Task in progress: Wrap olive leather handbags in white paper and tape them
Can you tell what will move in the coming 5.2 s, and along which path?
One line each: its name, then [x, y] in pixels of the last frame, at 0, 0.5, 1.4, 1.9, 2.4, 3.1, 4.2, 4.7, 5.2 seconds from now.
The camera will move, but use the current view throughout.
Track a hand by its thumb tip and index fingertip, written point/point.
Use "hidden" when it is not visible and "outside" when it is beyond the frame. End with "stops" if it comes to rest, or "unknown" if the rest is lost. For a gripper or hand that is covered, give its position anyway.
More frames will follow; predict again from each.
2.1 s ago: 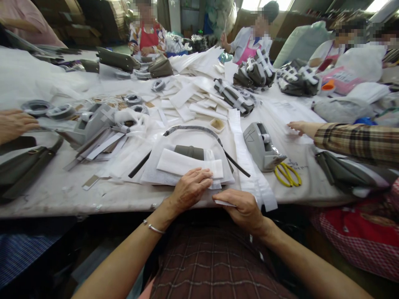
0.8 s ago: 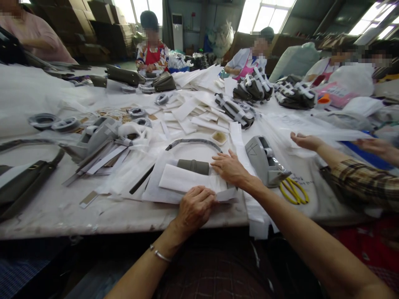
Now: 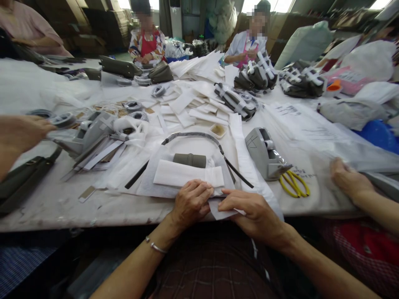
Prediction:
white paper strip: [221, 208] [211, 178] [214, 174] [214, 175] [217, 172] [218, 172] [213, 175] [208, 171] [203, 170]
piece of clear tape: hidden hidden hidden hidden hidden [290, 170] [209, 169] [209, 166] hidden
left hand: [211, 198]/[215, 193] [213, 189]/[209, 196] [213, 189]/[218, 185] [220, 195]/[219, 184] [217, 193]/[220, 183] [217, 192]/[221, 183] [215, 193]/[219, 184] [216, 194]/[219, 184] [215, 195]/[216, 187]
right hand: [226, 210]/[219, 214] [215, 177]/[216, 182] [212, 172]/[212, 173] [221, 158]/[222, 153] unknown

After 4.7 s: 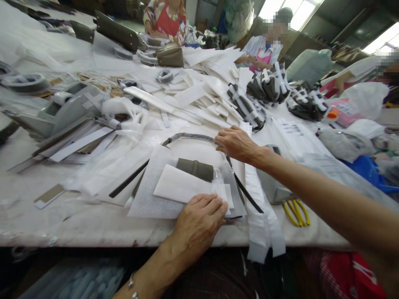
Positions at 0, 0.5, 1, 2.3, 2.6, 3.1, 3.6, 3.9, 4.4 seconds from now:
olive leather handbag with white padding: [190, 182] [188, 183] [192, 191] [192, 190] [195, 194] [196, 196] [196, 196] [196, 198] [197, 193]
left hand: [224, 218]/[229, 207] [223, 219]/[223, 209] [162, 208]/[166, 188] [142, 184]/[147, 175] [149, 193]/[154, 179] [161, 226]/[178, 210] [158, 224]/[174, 210] [159, 233]/[173, 212] [162, 219]/[176, 200]
right hand: [217, 152]/[216, 150] [206, 188]/[197, 180] [189, 219]/[192, 184] [183, 209]/[168, 193] [184, 214]/[170, 197] [187, 213]/[174, 200] [188, 214]/[175, 200] [186, 216]/[175, 202] [179, 217]/[176, 196]

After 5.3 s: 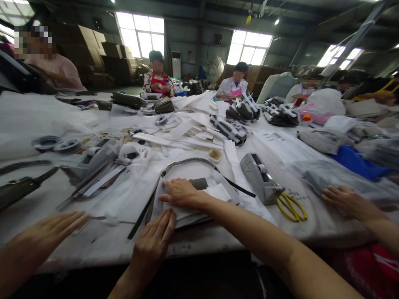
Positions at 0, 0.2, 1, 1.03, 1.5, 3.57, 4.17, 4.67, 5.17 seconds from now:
olive leather handbag with white padding: [190, 198] [193, 200] [194, 197] [195, 198] [195, 200] [187, 188] [186, 186] [178, 177] [193, 197]
white paper strip: hidden hidden [252, 213] [253, 214] [256, 218] [155, 195] [150, 197] [157, 227] [180, 244]
left hand: [166, 229]/[178, 216] [165, 229]/[178, 216] [169, 225]/[176, 212] [169, 225]/[177, 212] [170, 228]/[178, 213] [143, 233]/[148, 213] [140, 233]/[142, 215] [149, 224]/[141, 209] [167, 228]/[175, 212]
right hand: [160, 200]/[164, 188] [181, 176]/[180, 172] [248, 188]/[253, 189] [250, 198]/[255, 199] [253, 214]/[255, 217] [203, 247]/[203, 253] unknown

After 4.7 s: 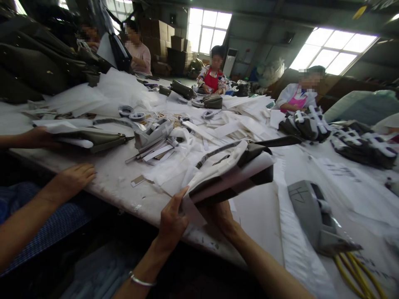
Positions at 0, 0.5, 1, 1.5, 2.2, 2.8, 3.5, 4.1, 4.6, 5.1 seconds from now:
olive leather handbag with white padding: [226, 173] [236, 199] [232, 200] [234, 203] [236, 206] [237, 208] [237, 204] stops
white paper strip: [193, 209] [214, 237] [214, 209] [215, 220] [215, 213] [216, 206] [216, 218] [216, 240] [213, 203] [214, 199]
left hand: [189, 204]/[188, 188] [204, 215]/[215, 204] [208, 217]/[218, 208] [205, 217]/[217, 208] [207, 220]/[217, 213] [210, 221]/[218, 215] [211, 220]/[219, 212] [209, 219]/[217, 213] [215, 213]/[211, 213] [208, 200]/[208, 207]
right hand: [204, 197]/[202, 199] [209, 243]/[207, 254] [217, 189]/[212, 182] [228, 222]/[214, 209] [224, 228]/[216, 228] [220, 228]/[215, 223] [216, 266]/[205, 267] [222, 263]/[215, 261] [216, 198]/[216, 203] [217, 201]/[216, 203]

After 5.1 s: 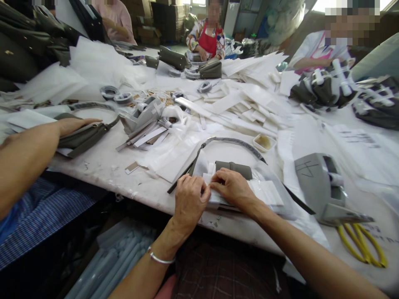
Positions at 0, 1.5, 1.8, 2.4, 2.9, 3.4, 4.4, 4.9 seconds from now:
olive leather handbag with white padding: [233, 185] [239, 188] [239, 187] [233, 187] [229, 187] [227, 184] [230, 182] [233, 200]
white paper strip: [211, 181] [211, 181] [211, 179] [210, 181] [210, 183] [210, 182] [208, 186] [205, 199]
piece of clear tape: hidden hidden [388, 211] [338, 222] [206, 182] [206, 177] hidden hidden
left hand: [205, 183]/[204, 190] [220, 209]/[225, 197] [220, 209]/[226, 197] [216, 209]/[222, 195] [215, 210]/[220, 195] [214, 210]/[220, 195] [217, 179]/[212, 161] [218, 198]/[217, 178]
right hand: [214, 183]/[213, 185] [351, 193]/[348, 196] [390, 210]/[394, 216] [342, 218]/[340, 222] [212, 186]/[213, 183] [214, 154]/[213, 146] [249, 187]/[247, 169] [254, 208]/[250, 185]

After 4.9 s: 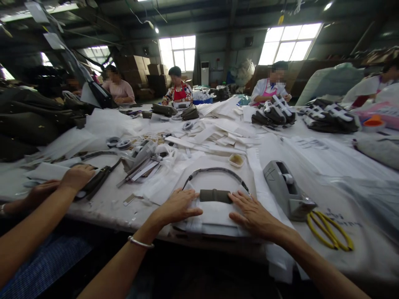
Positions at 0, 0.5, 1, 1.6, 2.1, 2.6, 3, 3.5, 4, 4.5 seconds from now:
olive leather handbag with white padding: [214, 211] [219, 217] [211, 198] [217, 208] [217, 212] [216, 208] [213, 187] [214, 196] [215, 205] [219, 214]
short white paper slip: hidden hidden [186, 152] [195, 150] [205, 153] [196, 155] stops
coiled wrapped bag strap: hidden [171, 144] [171, 144] [171, 144] [171, 144] [171, 144] [171, 144] [171, 145] [193, 154] [207, 177]
left hand: [201, 210]/[201, 195] [199, 175]/[200, 172] [198, 174]/[202, 170] [199, 174]/[203, 172] [198, 171]/[200, 171] [197, 171]/[202, 171] [197, 173]/[201, 172] [197, 174]/[201, 173] [197, 171]/[201, 171] [198, 171]/[202, 170]
right hand: [230, 214]/[229, 196] [216, 172]/[213, 170] [192, 152]/[193, 153] [193, 150]/[194, 151] [208, 158]/[208, 157] [203, 162]/[203, 159] [196, 140]/[198, 143] [172, 143]/[178, 139] [193, 151]/[190, 149] [212, 176]/[217, 176]

